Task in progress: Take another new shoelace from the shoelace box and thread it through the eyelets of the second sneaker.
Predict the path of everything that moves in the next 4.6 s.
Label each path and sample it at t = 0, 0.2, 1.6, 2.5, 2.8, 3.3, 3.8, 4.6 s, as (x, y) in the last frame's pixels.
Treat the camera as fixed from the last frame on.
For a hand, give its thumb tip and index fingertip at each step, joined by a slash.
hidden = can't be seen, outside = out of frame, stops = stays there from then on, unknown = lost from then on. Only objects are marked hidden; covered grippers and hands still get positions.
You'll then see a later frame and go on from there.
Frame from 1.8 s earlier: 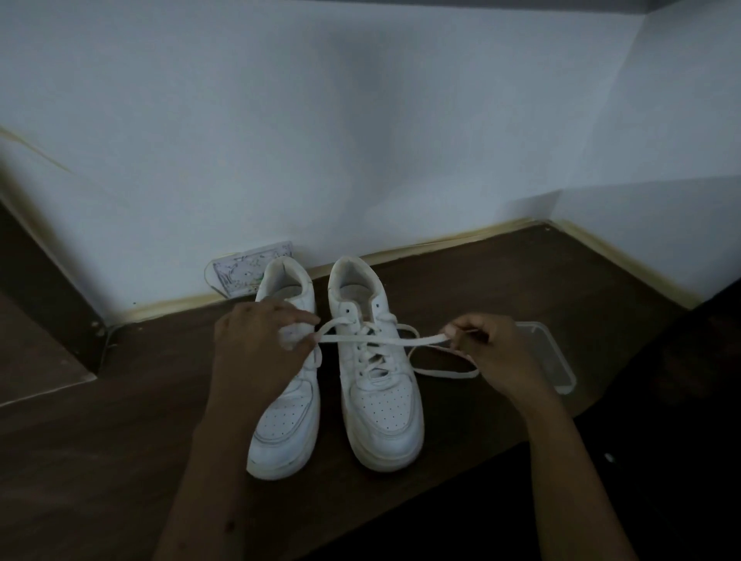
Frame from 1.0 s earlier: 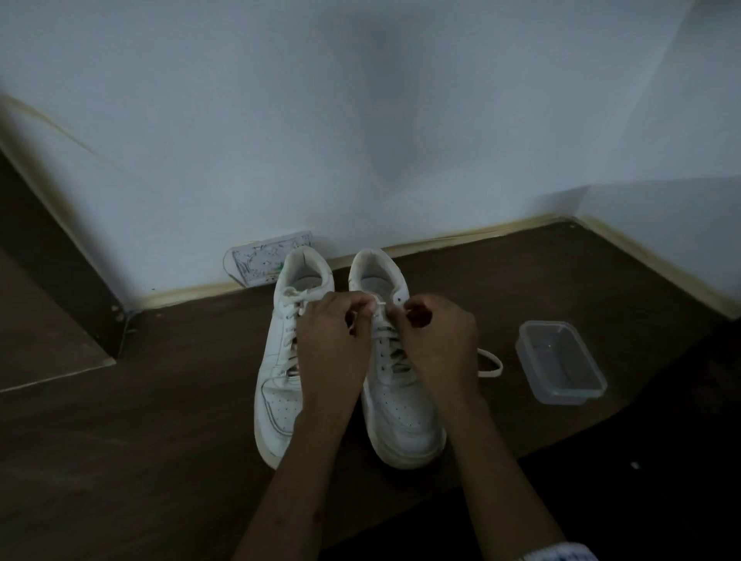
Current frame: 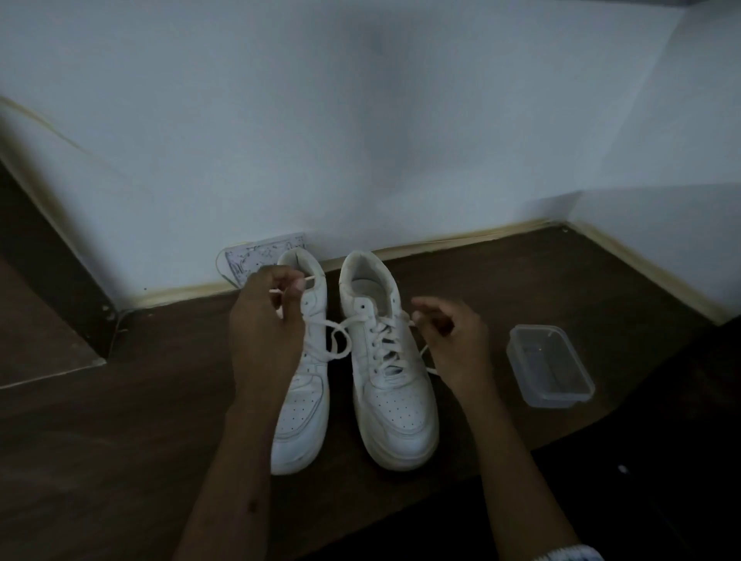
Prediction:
white shoelace: (376, 335) (376, 335) (396, 337) (375, 332) (388, 331) (384, 336) (382, 332) (365, 332)
left hand: (298, 281)/(301, 278) (317, 300)/(320, 292) (342, 319)/(366, 292) (347, 312)/(360, 292) (355, 303)/(358, 306) (349, 303)/(351, 299) (335, 298)/(331, 293) (292, 297)/(299, 296)
right hand: (418, 314)/(414, 299) (435, 338)/(426, 311) (456, 313)/(449, 314) (368, 307)/(362, 302) (396, 332)/(415, 321) (348, 370)/(413, 325) stops

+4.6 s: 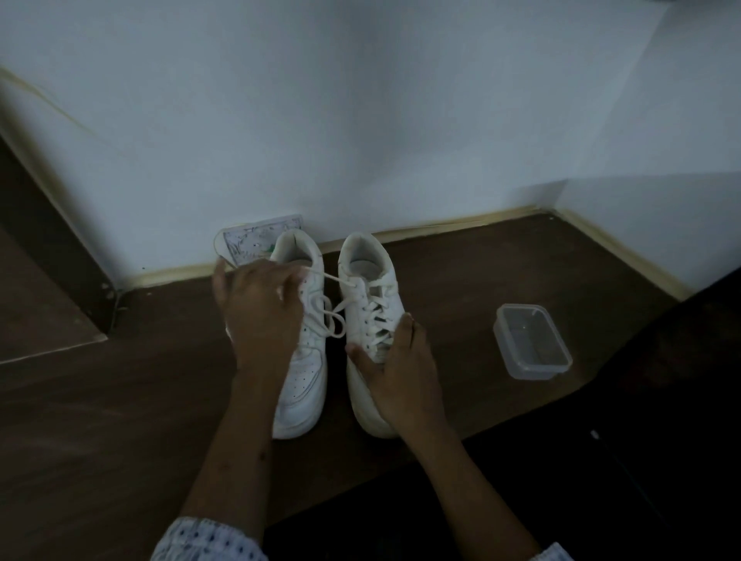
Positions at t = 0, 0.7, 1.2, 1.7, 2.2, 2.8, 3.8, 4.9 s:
white shoelace: (361, 309) (363, 309) (369, 309) (370, 313) (380, 315) (387, 314) (378, 302) (379, 303)
left hand: (292, 274)/(299, 274) (316, 280)/(326, 281) (370, 303)/(364, 313) (331, 279)/(328, 284) (368, 297)/(371, 299) (391, 297)/(393, 292) (372, 274)/(372, 280) (340, 287)/(347, 284)
right hand: (346, 342)/(408, 302) (348, 342)/(409, 304) (374, 322)/(384, 304) (399, 320)/(381, 328) (412, 317)/(397, 321) (418, 312)/(402, 309) (377, 276)/(384, 287) (481, 293)/(481, 286)

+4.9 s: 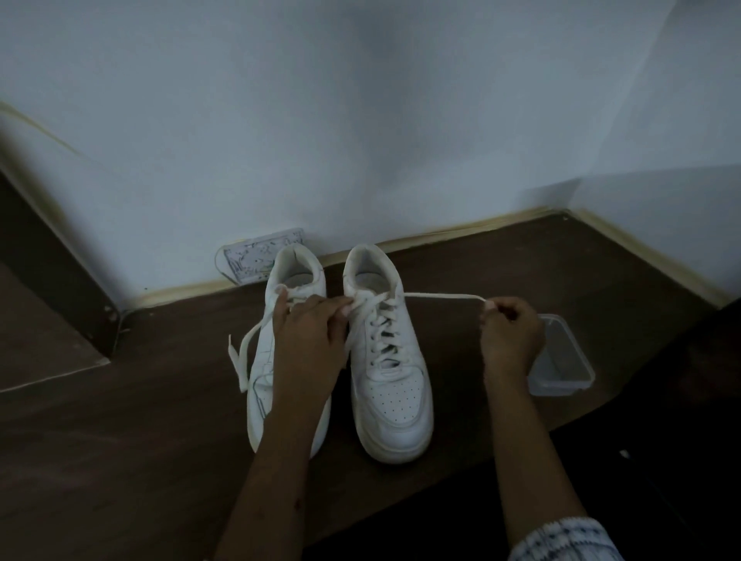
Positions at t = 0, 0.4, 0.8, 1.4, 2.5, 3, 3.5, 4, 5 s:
white shoelace: (384, 317) (380, 321) (383, 320) (382, 318) (383, 355) (376, 346) (381, 346) (380, 323) (381, 313)
left hand: (341, 304)/(349, 299) (343, 306)/(348, 304) (344, 304)/(351, 298) (347, 304)/(351, 303) (386, 356)/(405, 361) (381, 348)/(388, 339) (363, 332)/(379, 322) (347, 305)/(359, 307) (290, 299)/(290, 296)
right hand: (491, 304)/(491, 296) (412, 302)/(405, 298) (418, 296)/(419, 275) (410, 299)/(410, 280) (396, 377)/(386, 389) (386, 325)/(364, 313) (384, 346)/(371, 331) (410, 303)/(401, 303) (479, 293)/(482, 284)

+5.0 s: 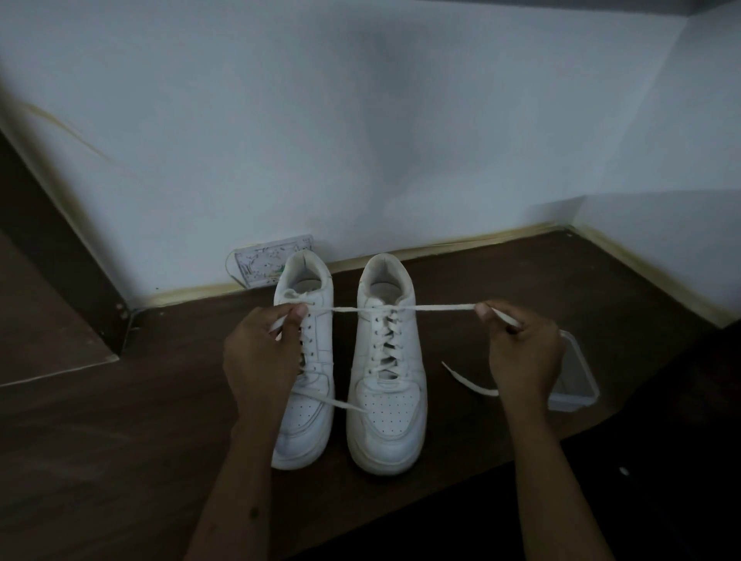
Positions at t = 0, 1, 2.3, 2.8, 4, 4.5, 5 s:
white sneaker: (306, 364) (306, 364) (306, 364) (306, 364) (306, 364) (290, 359) (287, 360)
white shoelace: (388, 322) (391, 329) (402, 273) (388, 294) (384, 329) (387, 336) (391, 334)
left hand: (300, 304)/(300, 301) (342, 283)/(362, 299) (401, 189)/(430, 216) (382, 224)/(381, 225) (354, 276)/(369, 273) (312, 277)/(350, 273) (309, 281)/(339, 274)
right hand: (484, 306)/(487, 297) (466, 308)/(450, 314) (412, 138)/(415, 124) (412, 270)/(402, 261) (368, 313)/(368, 303) (391, 289)/(372, 295) (382, 269)/(372, 265)

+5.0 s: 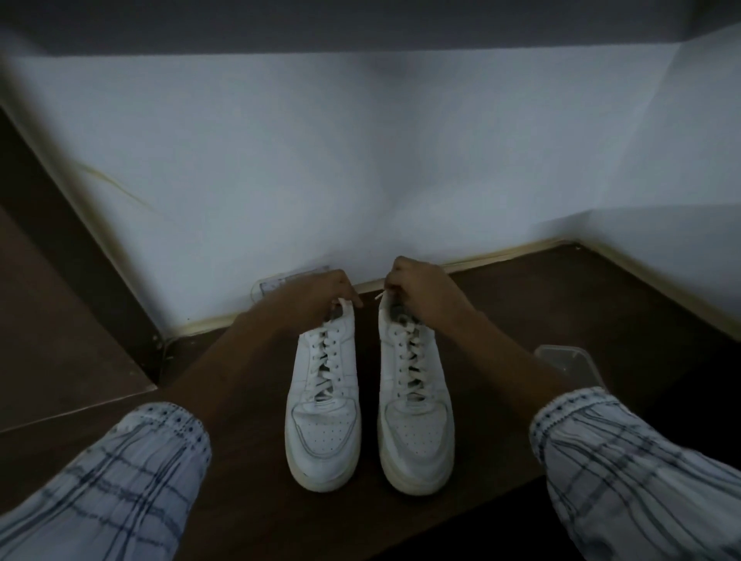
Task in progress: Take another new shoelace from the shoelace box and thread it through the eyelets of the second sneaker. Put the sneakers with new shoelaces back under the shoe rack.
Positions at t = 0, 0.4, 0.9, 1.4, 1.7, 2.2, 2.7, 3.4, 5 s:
white sneaker: (323, 391) (323, 390) (342, 418) (386, 438) (393, 437) (400, 427) (396, 404) (545, 501) outside
white sneaker: (415, 391) (414, 388) (413, 389) (376, 357) (341, 387) (329, 405) (327, 395) (426, 456) outside
white shoelace: (411, 356) (411, 358) (406, 362) (368, 347) (347, 362) (330, 374) (329, 367) (434, 411) outside
left hand: (332, 309)/(359, 301) (325, 308)/(369, 299) (350, 325)/(386, 311) (350, 390)/(338, 350) (353, 426)/(333, 398) (369, 469)/(302, 396) (364, 454)/(318, 383) outside/(394, 419) outside
right hand: (400, 295)/(390, 291) (414, 313)/(392, 317) (466, 402)/(457, 392) (384, 466)/(412, 452) (355, 475)/(422, 398) (385, 460)/(428, 404) (355, 465)/(417, 401) outside/(570, 482) outside

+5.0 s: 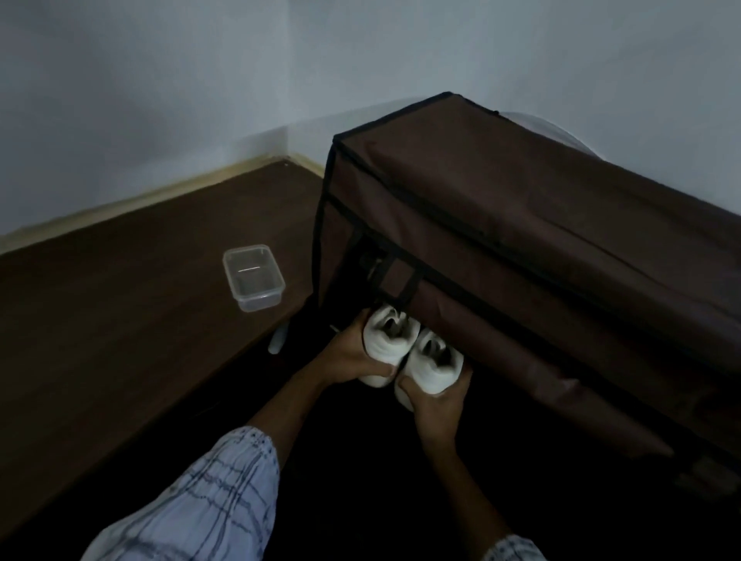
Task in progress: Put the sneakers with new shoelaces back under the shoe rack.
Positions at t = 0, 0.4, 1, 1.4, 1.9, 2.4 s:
clear plastic box: (254, 278) (254, 278) (253, 276) (289, 293) (478, 415) (495, 410)
left hand: (399, 365)/(382, 318) (391, 363)/(376, 322) (261, 315)/(250, 288) (257, 326)/(267, 317) (452, 455)/(461, 426) (430, 445)/(443, 415)
right hand: (398, 360)/(433, 344) (398, 377)/(439, 357) (364, 384)/(381, 373) (286, 327)/(291, 301) (469, 462)/(469, 448) (494, 439)/(494, 434)

